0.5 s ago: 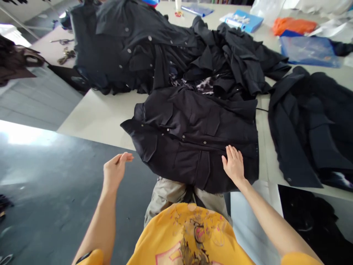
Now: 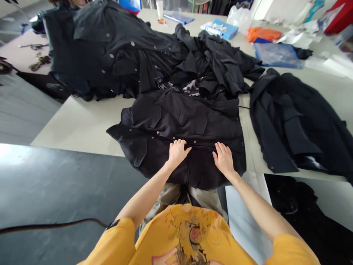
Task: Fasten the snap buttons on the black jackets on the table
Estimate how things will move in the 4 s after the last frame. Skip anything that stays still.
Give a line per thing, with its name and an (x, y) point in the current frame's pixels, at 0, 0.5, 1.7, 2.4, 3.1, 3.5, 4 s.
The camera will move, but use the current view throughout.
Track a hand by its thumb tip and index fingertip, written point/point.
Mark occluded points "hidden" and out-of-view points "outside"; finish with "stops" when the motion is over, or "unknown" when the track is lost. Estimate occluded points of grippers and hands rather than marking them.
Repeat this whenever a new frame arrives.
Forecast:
left hand: (189, 148)/(188, 147) (182, 140)/(179, 142) (199, 166)/(194, 169) (88, 179)/(76, 172) (210, 147)/(213, 144) (215, 145)/(215, 144) (214, 144)/(215, 144)
right hand: (214, 152)/(215, 143) (214, 151)/(215, 144) (192, 137)/(193, 130) (207, 139)/(204, 133) (220, 149)/(219, 142) stops

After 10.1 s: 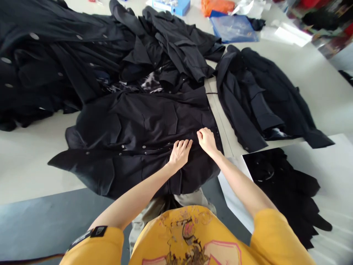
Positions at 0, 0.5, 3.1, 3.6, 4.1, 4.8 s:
left hand: (186, 150)/(193, 140) (186, 152)/(192, 141) (203, 130)/(207, 133) (201, 127)/(205, 132) (197, 127)/(202, 130) (188, 141)/(191, 140)
right hand: (199, 132)/(198, 135) (192, 138)/(202, 148) unknown

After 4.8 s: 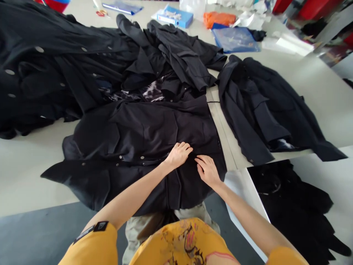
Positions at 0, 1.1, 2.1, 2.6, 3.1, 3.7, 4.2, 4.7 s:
black jacket with snap buttons: (149, 153) (154, 147) (153, 149) stops
left hand: (189, 152)/(193, 151) (164, 136)/(166, 133) (141, 158)/(143, 152) (119, 149)/(119, 150) (156, 146)/(162, 140) (127, 157)/(137, 150) (164, 150)/(170, 145) (163, 156)/(172, 149)
right hand: (199, 165)/(194, 160) (185, 151)/(179, 148) (175, 160)/(171, 150) (175, 160)/(172, 149) (175, 158)/(173, 148) (180, 156)/(178, 150) (177, 163)/(172, 157) (178, 164)/(172, 158)

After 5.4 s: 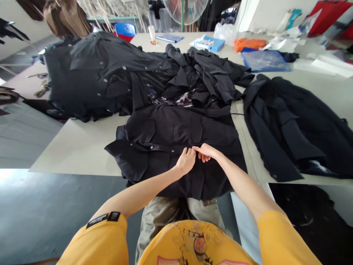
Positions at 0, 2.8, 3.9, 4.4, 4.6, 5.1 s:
left hand: (192, 158)/(196, 152) (211, 145)/(216, 147) (208, 146)/(212, 147) (207, 141)/(211, 145) (207, 141)/(211, 144) (192, 152)/(195, 149)

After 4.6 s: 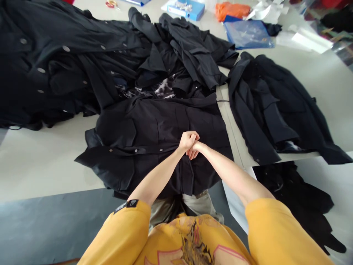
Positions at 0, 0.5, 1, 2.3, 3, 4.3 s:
black jacket with snap buttons: (166, 146) (165, 147) (166, 145) (174, 149) (176, 153) (176, 155)
left hand: (194, 137)/(198, 140) (179, 150)/(182, 147) (176, 147)/(179, 145) (172, 152)/(173, 149) (175, 156)/(178, 153) (174, 164)/(178, 154)

